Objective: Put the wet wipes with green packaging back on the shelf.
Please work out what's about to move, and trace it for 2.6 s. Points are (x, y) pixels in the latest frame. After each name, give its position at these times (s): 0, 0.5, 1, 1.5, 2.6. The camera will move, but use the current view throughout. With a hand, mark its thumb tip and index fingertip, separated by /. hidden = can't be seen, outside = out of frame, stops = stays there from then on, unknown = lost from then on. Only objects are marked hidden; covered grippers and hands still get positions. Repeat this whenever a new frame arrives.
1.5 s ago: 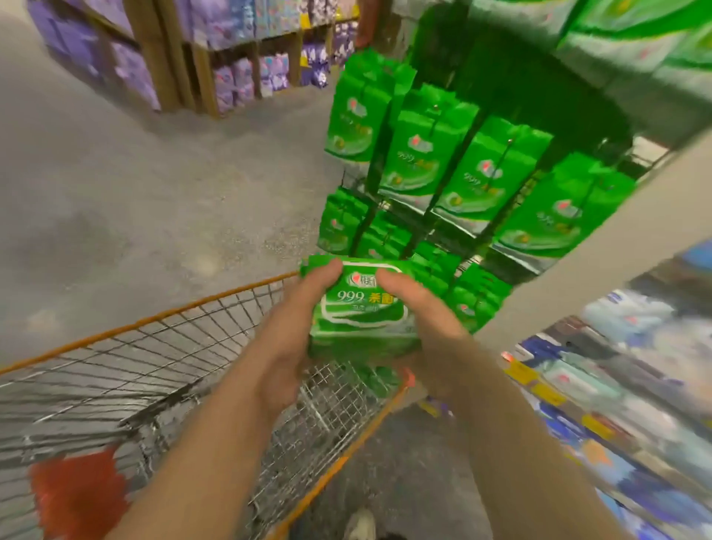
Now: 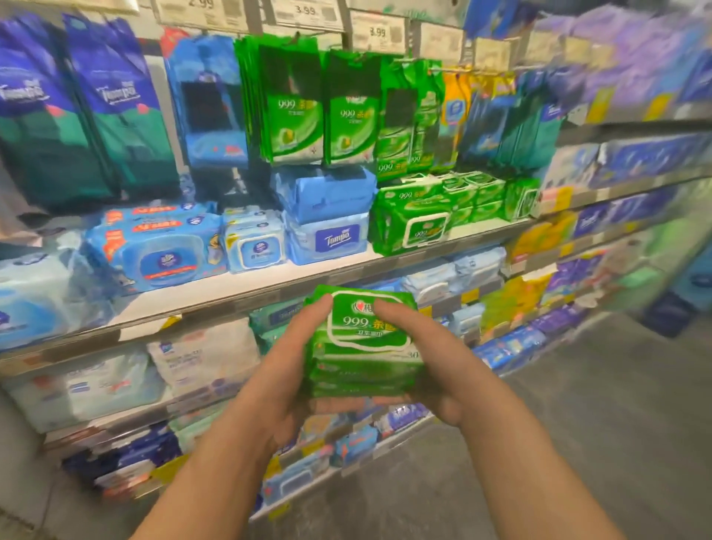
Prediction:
green wet wipes pack: (365, 328) (401, 258) (462, 252) (535, 209) (518, 198)
green wet wipes pack: (362, 382) (389, 288) (425, 228) (494, 225) (491, 187)
left hand: (337, 298)/(370, 325) (381, 227)/(396, 245) (449, 218)/(444, 234) (507, 204)/(469, 204) (511, 182)/(480, 155)
right hand: (369, 310)/(353, 323) (403, 238)/(394, 251) (454, 247)/(458, 243) (545, 197)/(534, 209) (496, 194)/(481, 179)

